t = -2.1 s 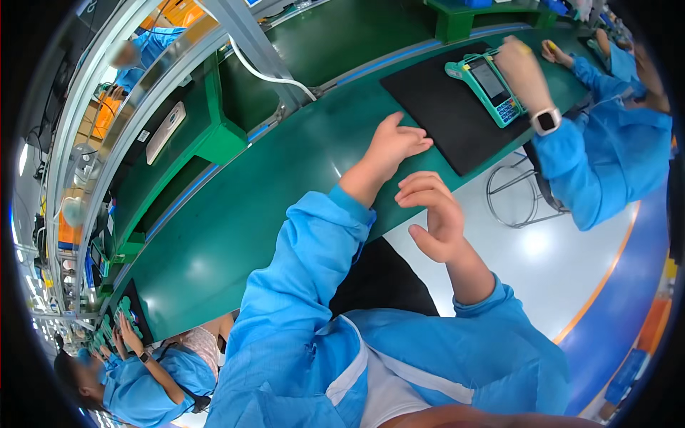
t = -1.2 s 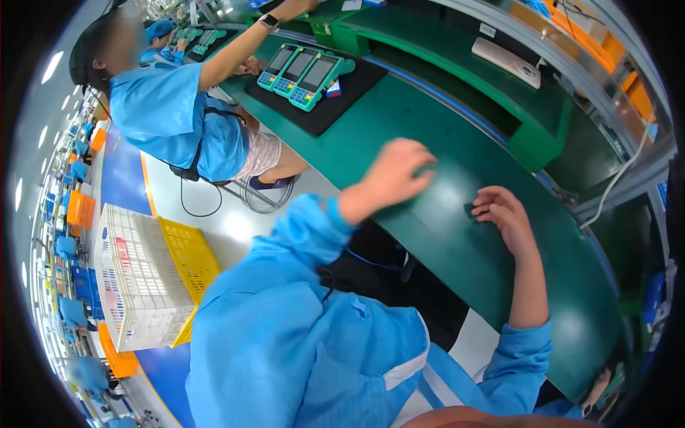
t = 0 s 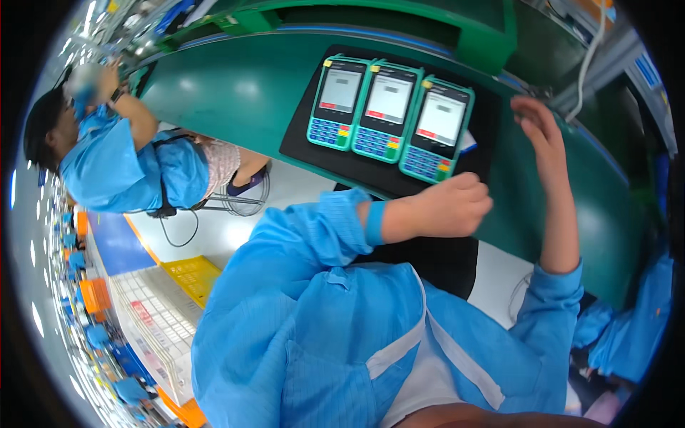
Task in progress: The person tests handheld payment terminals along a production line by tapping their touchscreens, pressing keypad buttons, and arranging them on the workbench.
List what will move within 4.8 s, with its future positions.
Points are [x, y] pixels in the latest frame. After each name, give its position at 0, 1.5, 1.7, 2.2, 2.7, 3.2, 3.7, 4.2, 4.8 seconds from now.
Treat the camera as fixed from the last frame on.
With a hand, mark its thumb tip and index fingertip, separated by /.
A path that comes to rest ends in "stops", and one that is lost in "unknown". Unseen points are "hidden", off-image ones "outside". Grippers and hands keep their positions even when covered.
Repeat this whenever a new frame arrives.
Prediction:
black mat with three green payment terminals: [387, 116] [471, 143] [475, 143] [470, 146] stops
left hand: [466, 217]/[464, 214] [407, 132]/[395, 65] [408, 134]/[397, 66] [409, 134]/[401, 66] [412, 131]/[401, 65] [414, 130]/[401, 66] [415, 131]/[402, 65] [414, 124]/[404, 63] [398, 113]/[408, 81]
right hand: [524, 122]/[518, 103] [528, 148]/[531, 115] [527, 130]/[528, 95] [511, 150]/[504, 120] [513, 151]/[507, 127] [537, 155]/[553, 152] [501, 175]/[490, 161] [517, 173]/[494, 136] [512, 166]/[503, 125]

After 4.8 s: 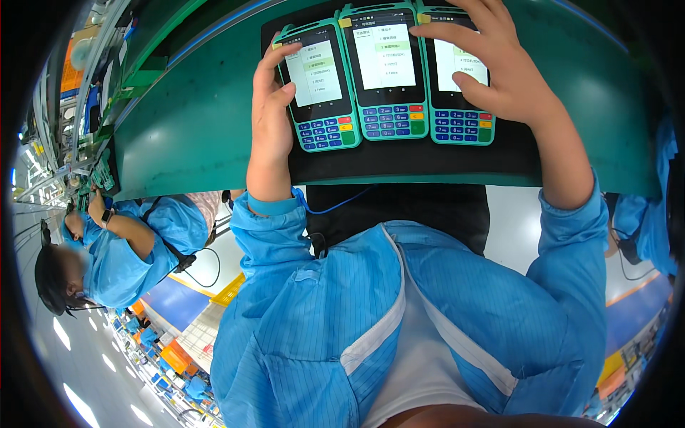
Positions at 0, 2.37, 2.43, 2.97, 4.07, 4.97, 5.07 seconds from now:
left hand: [291, 89]/[288, 43] [297, 92]/[286, 31] [297, 91]/[286, 31] [298, 92]/[285, 33] [309, 96]/[299, 51] [307, 100]/[302, 61] [307, 101]/[304, 61]
right hand: [465, 82]/[425, 31] [493, 64]/[482, 24] [495, 65]/[483, 23] [492, 64]/[481, 22] [487, 60]/[477, 21] [484, 58]/[470, 16] [487, 60]/[479, 23]

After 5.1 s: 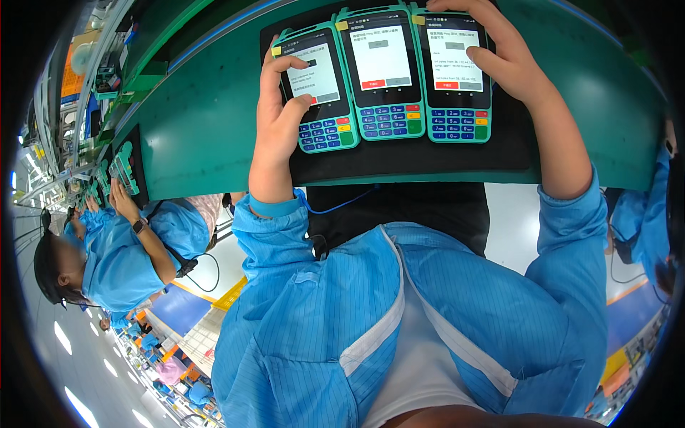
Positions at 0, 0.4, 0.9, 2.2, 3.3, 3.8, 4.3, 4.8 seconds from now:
right hand: [481, 60]/[471, 23] [483, 61]/[475, 25] [483, 62]/[473, 26] [466, 76]/[425, 10] [462, 86]/[432, 27] [442, 89]/[411, 57] [434, 109]/[412, 82] [435, 96]/[406, 80]

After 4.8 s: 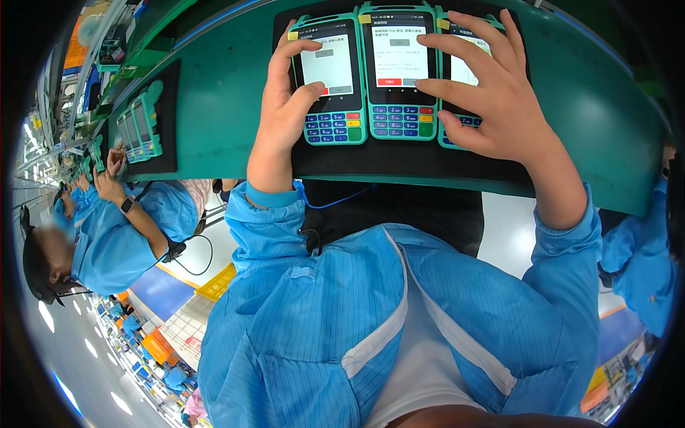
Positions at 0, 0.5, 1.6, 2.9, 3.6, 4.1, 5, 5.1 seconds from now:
black mat with three green payment terminals: [402, 86] [402, 86] [402, 86] [413, 84] [555, 100] stops
black mat with three green payment terminals: [144, 124] [144, 124] [144, 124] [178, 113] [233, 89] [321, 78] [319, 84] [319, 84]
left hand: [315, 90]/[321, 51] [316, 87]/[320, 51] [321, 90]/[325, 53] [140, 132]/[139, 130] [173, 111]/[170, 111] [223, 107]/[206, 105] [297, 117]/[294, 95] [291, 118]/[288, 98]
right hand: [453, 104]/[427, 85] [449, 104]/[426, 85] [452, 105]/[426, 85] [525, 44]/[520, 1] [476, 80]/[461, 13] [533, 110]/[543, 72] [522, 106]/[530, 71] [523, 106]/[530, 72]

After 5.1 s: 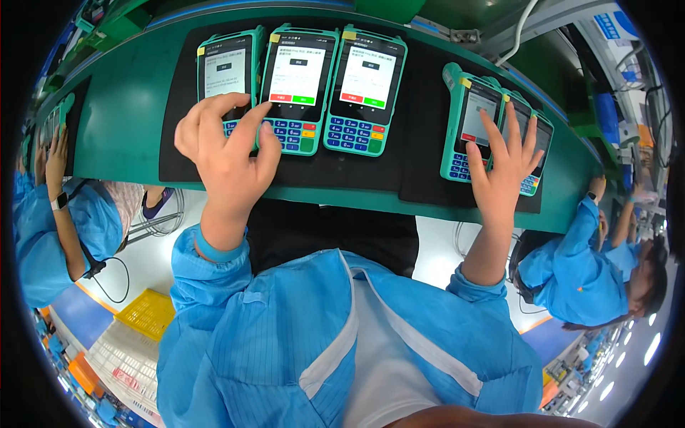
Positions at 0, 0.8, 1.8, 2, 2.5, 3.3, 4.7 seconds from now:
left hand: [260, 128]/[264, 106] [303, 135]/[306, 108] [344, 121]/[348, 92] [344, 118]/[352, 88] [354, 113]/[362, 81] [279, 100]/[283, 68] [182, 140]/[172, 124]
right hand: [469, 145]/[480, 117] [469, 146]/[479, 117] [465, 144]/[476, 116] [466, 144]/[477, 116] [470, 150]/[482, 120] [436, 175]/[437, 142] [361, 153]/[393, 82]

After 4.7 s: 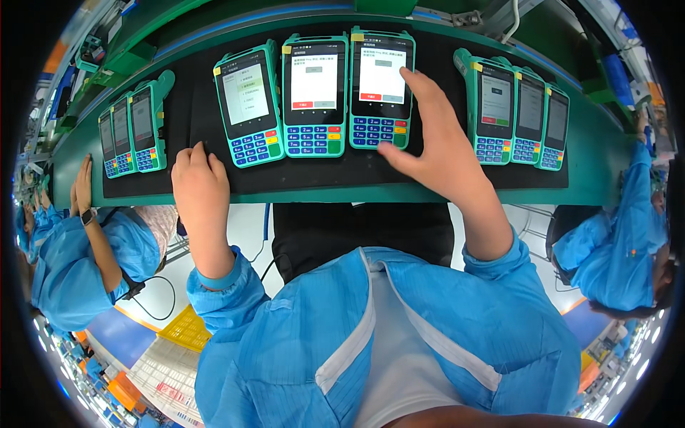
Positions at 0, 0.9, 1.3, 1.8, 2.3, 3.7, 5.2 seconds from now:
black mat with three green payment terminals: [315, 105] [291, 103] [281, 103] [317, 97] [484, 115] [487, 113] [493, 110]
black mat with three green payment terminals: [137, 134] [137, 134] [137, 134] [137, 134] [137, 134] [268, 99] [266, 104]
left hand: [211, 158]/[199, 144] [226, 195]/[196, 139] [185, 151]/[176, 126] [227, 94]/[208, 100] [395, 82]/[363, 77] [374, 129]/[374, 127] [221, 122]/[205, 102]
right hand: [386, 148]/[405, 75] [410, 176]/[388, 158] [492, 168]/[512, 133] [488, 176]/[521, 140] [560, 113]/[556, 97] [564, 119]/[553, 96] unknown

